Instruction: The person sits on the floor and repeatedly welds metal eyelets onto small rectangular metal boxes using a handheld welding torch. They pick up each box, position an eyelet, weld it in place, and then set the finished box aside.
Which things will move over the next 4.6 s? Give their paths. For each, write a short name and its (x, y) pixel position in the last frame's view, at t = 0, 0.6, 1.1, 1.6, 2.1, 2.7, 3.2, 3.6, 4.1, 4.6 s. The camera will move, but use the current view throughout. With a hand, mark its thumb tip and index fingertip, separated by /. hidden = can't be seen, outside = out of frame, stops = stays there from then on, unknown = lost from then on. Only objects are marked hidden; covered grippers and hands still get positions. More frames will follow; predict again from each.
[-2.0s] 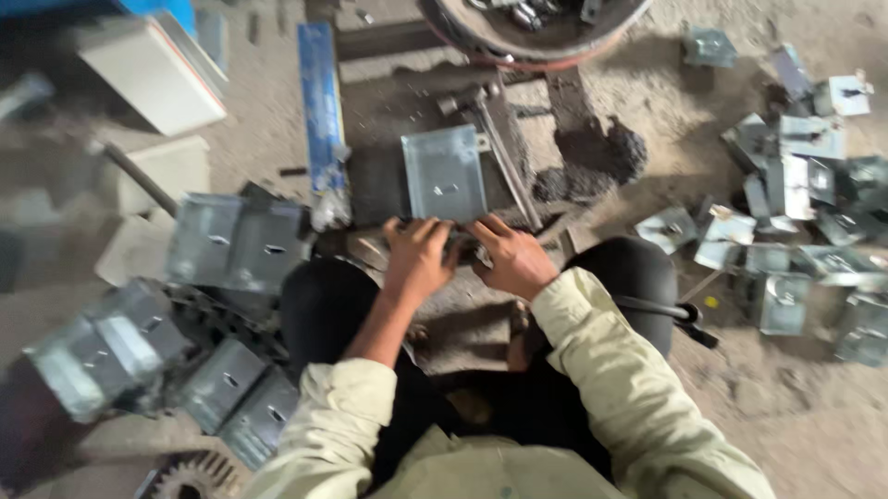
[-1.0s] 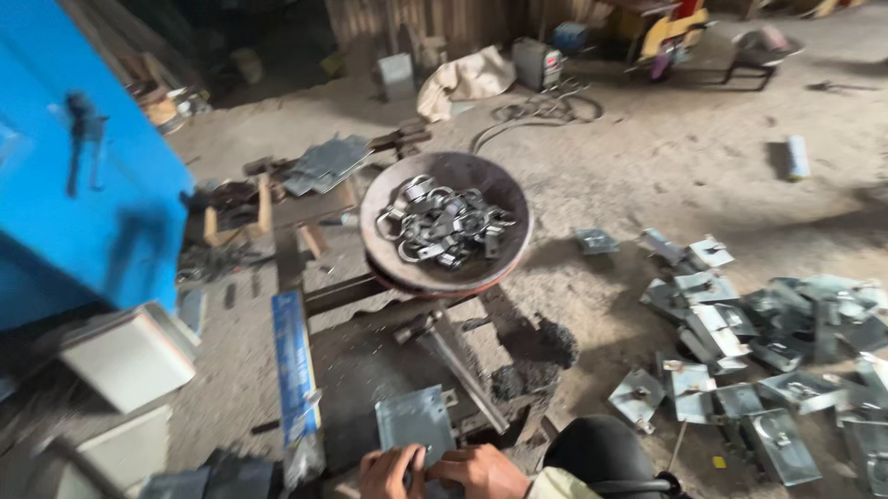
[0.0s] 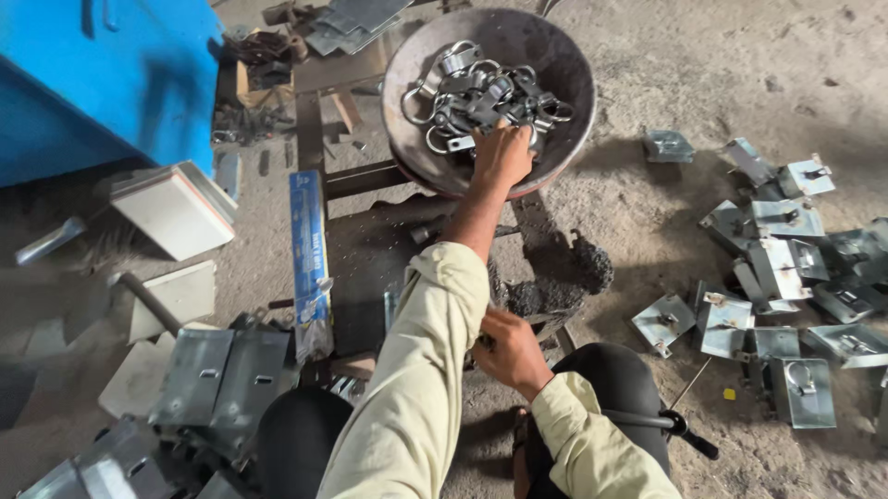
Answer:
rectangular galvanized metal box: (394, 310) (427, 310) (431, 295) (438, 298) (437, 292) (444, 289) (445, 291) stops
metal ring eyelet with tab: (501, 128) (415, 284) (428, 313) (439, 311) (441, 301) (453, 301) (455, 300) (451, 306) (453, 301) (446, 310)
ball-peen hammer: (433, 230) (433, 230) (433, 230) (456, 240) (476, 298) (580, 398) (549, 427) (448, 323) (612, 379) (508, 305)
left hand: (539, 152)/(526, 131) (405, 264)/(403, 265) (436, 352)/(439, 334) (449, 350)/(451, 345) (455, 341)/(453, 324) (467, 345)/(460, 324) (469, 346)/(464, 328) (466, 353)/(460, 327) (470, 355)/(464, 320) (466, 351)/(461, 338)
right hand: (474, 342)/(471, 325) (440, 309)/(445, 293) (436, 304)/(436, 287) (502, 278)/(512, 275) (504, 368)/(515, 338) (529, 387)/(524, 381) (580, 382)/(566, 389) (501, 358)/(505, 367) (532, 378)/(530, 373) (528, 370)/(522, 372)

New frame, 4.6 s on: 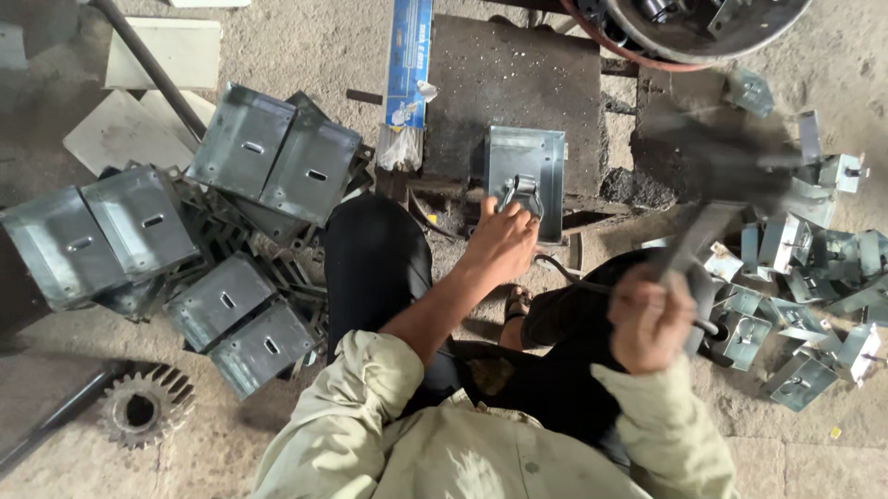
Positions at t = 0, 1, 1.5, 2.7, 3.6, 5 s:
rectangular galvanized metal box: (526, 180) (512, 94) (508, 90) (504, 91) (534, 131) (534, 131)
metal ring eyelet with tab: (523, 195) (527, 115) (524, 122) (517, 118) stops
ball-peen hammer: (708, 222) (660, 195) (571, 141) (574, 127) (622, 135) (622, 135)
black welding electrode holder: (710, 344) (710, 344) (710, 344) (710, 344) hidden (716, 218)
left hand: (527, 243)/(525, 228) (521, 20)/(504, 47) (525, 14)/(505, 57) (518, 18)/(496, 54) (488, 146)/(472, 156) (508, 112)/(517, 99)
right hand: (656, 289)/(634, 287) (628, 270)/(602, 285) (578, 212)/(568, 233) (576, 188)/(561, 212) (711, 272)/(719, 267) (645, 225)/(725, 217)

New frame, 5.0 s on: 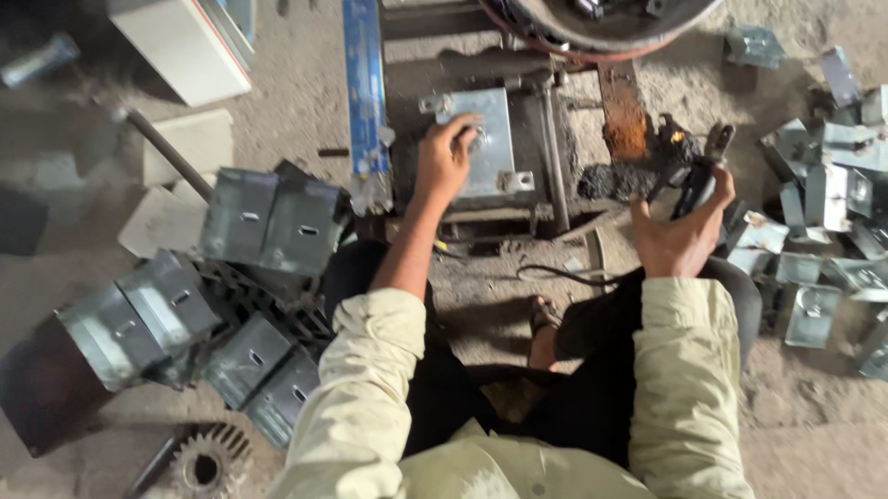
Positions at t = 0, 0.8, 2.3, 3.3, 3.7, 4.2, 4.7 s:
black welding electrode holder: (698, 180) (703, 182) (544, 205) (543, 199) (551, 200) (543, 200) (542, 198)
right hand: (640, 200)/(719, 174) (650, 206)/(724, 174) (517, 235)/(573, 195) (515, 236)/(567, 195) (518, 233)/(576, 194) (512, 235)/(567, 193) (509, 237)/(561, 191)

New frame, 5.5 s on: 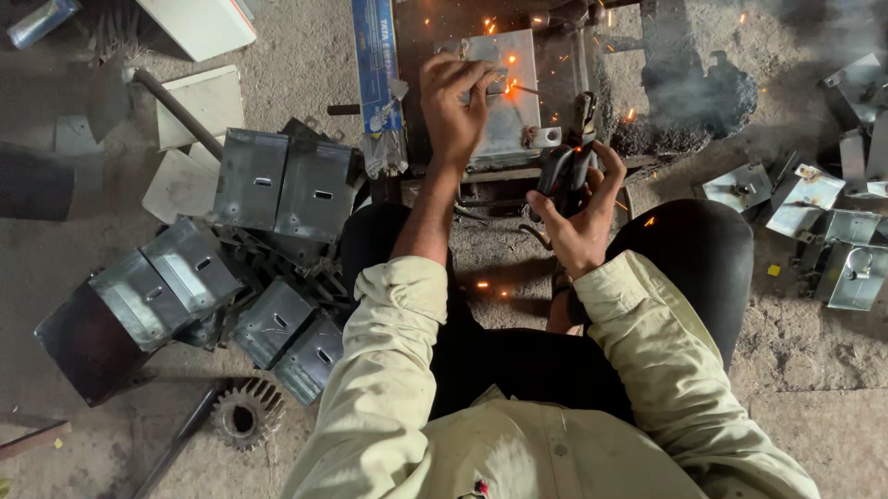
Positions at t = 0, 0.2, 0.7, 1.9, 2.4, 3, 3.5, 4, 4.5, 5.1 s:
black welding electrode holder: (570, 155) (569, 157) (568, 155) (567, 157) (574, 155) (559, 156) (610, 137) (841, 252) (769, 322) (769, 322)
left hand: (492, 70)/(490, 65) (492, 74)/(491, 66) (482, 87)/(479, 81) (470, 101)/(468, 81) (492, 77)/(495, 74) (477, 80)/(490, 72) (485, 76)/(484, 68) (489, 75)/(486, 69) (480, 81)/(475, 65) (547, 155)/(445, 136)
right hand: (532, 194)/(595, 142) (530, 196)/(595, 143) (527, 195)/(590, 142) (523, 195)/(585, 140) (530, 193)/(597, 141) (515, 192)/(578, 136) (557, 175)/(636, 132) outside/(835, 250) outside (602, 182)/(613, 164)

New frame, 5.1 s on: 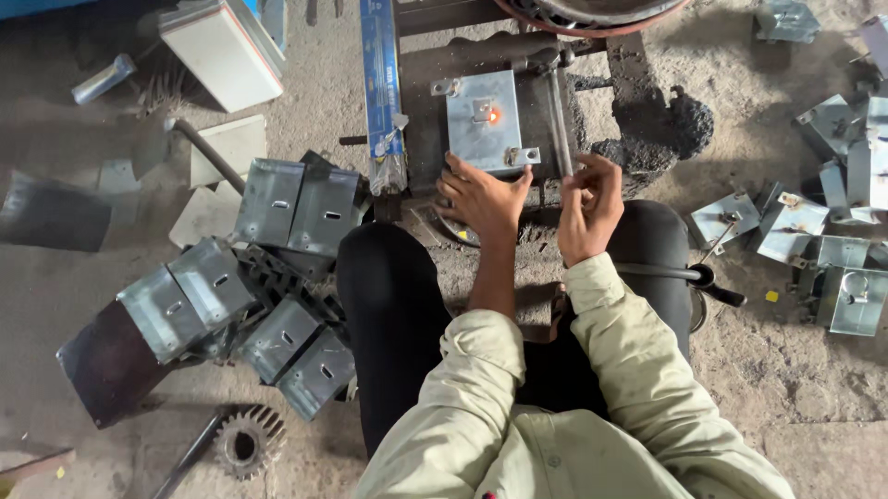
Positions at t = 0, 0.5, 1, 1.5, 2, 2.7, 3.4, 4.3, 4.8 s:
rectangular galvanized metal box: (483, 122) (472, 119) (509, 150) (487, 170) (498, 186) (485, 189) (497, 170) (492, 130) (492, 130)
metal ring eyelet with tab: (483, 111) (480, 103) (521, 136) (484, 190) (495, 207) (480, 210) hidden (495, 116) (495, 116)
ball-peen hammer: (558, 111) (558, 111) (558, 111) (558, 111) (565, 140) (512, 191) (555, 101) stops
black welding electrode holder: (720, 291) (720, 291) (720, 291) (720, 291) (720, 291) (720, 291) hidden (800, 181) (561, 135)
left hand: (533, 168)/(446, 152) (411, 162)/(472, 153) (445, 192)/(524, 190) (443, 214)/(515, 206) (463, 233)/(538, 229) (454, 235)/(526, 226) (489, 228)/(463, 201) (438, 188)/(424, 164) (425, 173)/(416, 163)
right hand: (575, 178)/(582, 162) (565, 175)/(576, 157) (543, 117)/(559, 65) (562, 172)/(596, 137) (568, 202)/(564, 190) (523, 227)/(532, 187) (632, 142)/(633, 128) (856, 185)/(802, 165) (526, 175)/(585, 126)

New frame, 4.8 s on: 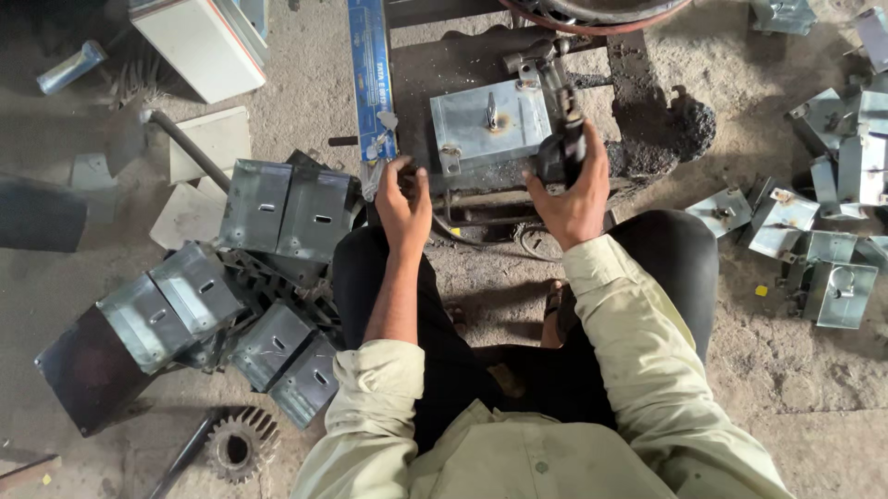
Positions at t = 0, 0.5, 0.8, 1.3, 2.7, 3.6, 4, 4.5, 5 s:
black welding electrode holder: (566, 132) (567, 152) (564, 152) (563, 148) (558, 145) (615, 149) (539, 166) (495, 169) (497, 167)
left hand: (421, 170)/(411, 160) (418, 168)/(412, 159) (416, 169)/(412, 160) (415, 168)/(410, 160) (417, 167)/(415, 158) (402, 145)/(400, 136) (374, 145)/(375, 134) (358, 142)/(365, 130) (360, 138)/(367, 124)
right hand: (527, 172)/(591, 120) (535, 185)/(583, 135) (528, 182)/(578, 129) (530, 181)/(577, 125) (528, 179)/(571, 120) (614, 146)/(634, 118) (512, 220)/(558, 155) (531, 219)/(500, 179) (530, 213)/(500, 174)

